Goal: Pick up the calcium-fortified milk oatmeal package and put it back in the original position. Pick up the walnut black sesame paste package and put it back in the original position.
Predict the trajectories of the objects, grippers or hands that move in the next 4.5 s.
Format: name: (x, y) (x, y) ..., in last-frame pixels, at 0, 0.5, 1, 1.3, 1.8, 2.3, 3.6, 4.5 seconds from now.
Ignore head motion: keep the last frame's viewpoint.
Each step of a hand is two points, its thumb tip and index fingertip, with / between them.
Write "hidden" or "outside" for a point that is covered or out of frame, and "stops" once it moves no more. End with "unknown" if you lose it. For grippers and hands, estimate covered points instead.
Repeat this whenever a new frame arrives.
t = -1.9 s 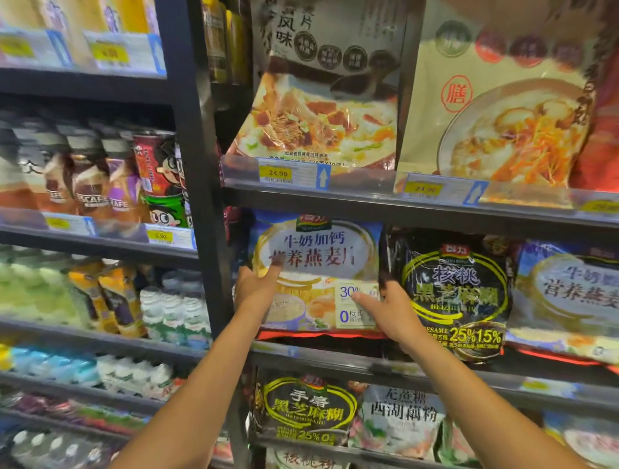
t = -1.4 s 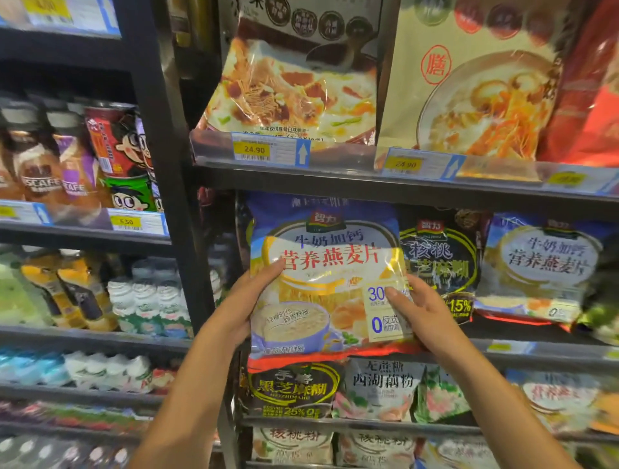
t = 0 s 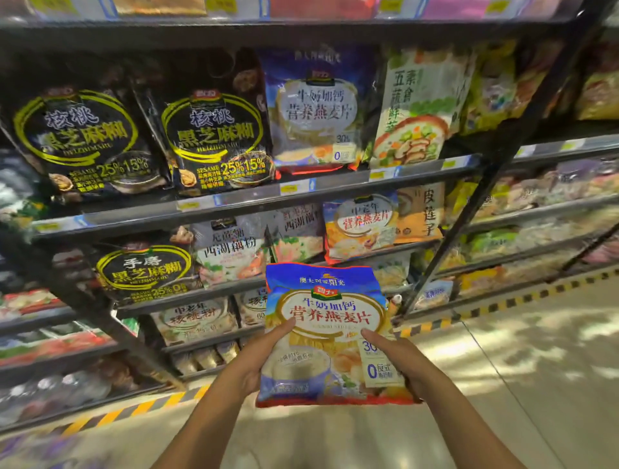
blue milk oatmeal package: (329, 334) (345, 323) (339, 202) (320, 155) (322, 124) (332, 126) (343, 138) (343, 138)
left hand: (297, 322)/(301, 326) (318, 316)/(319, 315) (303, 215)/(298, 212) (287, 143)/(279, 143) (291, 125)/(280, 126) (310, 124)/(292, 136) (258, 160)/(221, 130) (203, 167)/(186, 174)
right hand: (362, 333)/(363, 341) (379, 326)/(380, 327) (380, 221)/(395, 217) (349, 189)/(369, 162) (341, 134)/(367, 115) (352, 138)/(379, 119) (317, 160)/(328, 135) (249, 165)/(268, 150)

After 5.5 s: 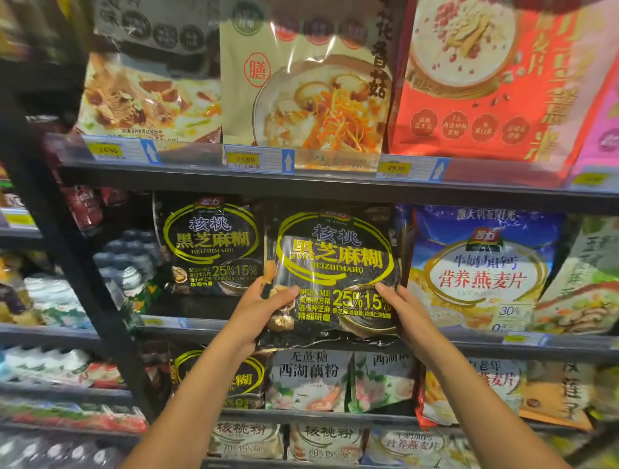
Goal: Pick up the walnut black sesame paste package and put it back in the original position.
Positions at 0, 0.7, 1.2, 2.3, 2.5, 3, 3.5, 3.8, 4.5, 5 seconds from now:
black walnut sesame paste package: (334, 273) (350, 396) (305, 374) (211, 249) (213, 260) (214, 259) (213, 258) (213, 256) (207, 254) (202, 257)
left hand: (301, 287)/(284, 275) (306, 413)/(293, 396) (258, 434)/(224, 385) (171, 270)/(149, 244) (174, 287)/(152, 257) (182, 293)/(159, 258) (188, 293)/(162, 261) (191, 289)/(163, 260) (188, 281)/(156, 256) (186, 287)/(138, 260)
right hand: (376, 284)/(373, 285) (404, 454)/(406, 415) (353, 440)/(362, 378) (218, 281)/(250, 266) (225, 298)/(241, 280) (220, 300)/(249, 281) (221, 301)/(256, 287) (222, 297)/(252, 287) (227, 293)/(239, 287) (220, 298)/(250, 283)

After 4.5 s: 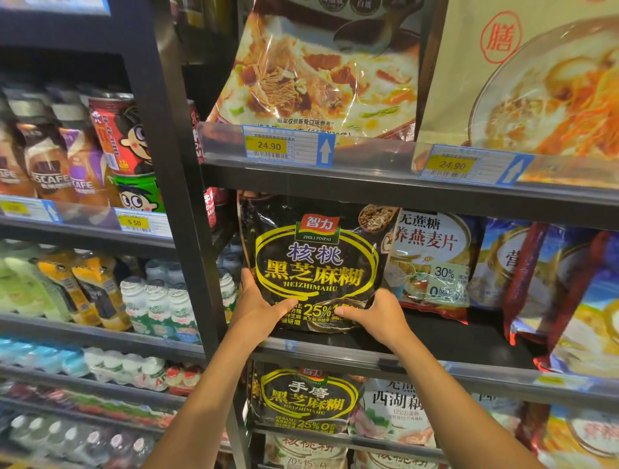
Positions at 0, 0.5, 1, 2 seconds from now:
blue milk oatmeal package: (595, 319) (595, 319) (595, 319) (568, 296)
black walnut sesame paste package: (314, 266) (311, 270) (301, 269) (301, 269)
left hand: (300, 299)/(253, 263) (294, 304)/(238, 268) (426, 345)/(407, 307) (586, 359)/(543, 326)
right hand: (338, 313)/(352, 308) (338, 322)/(361, 303) (503, 347)/(516, 322) outside

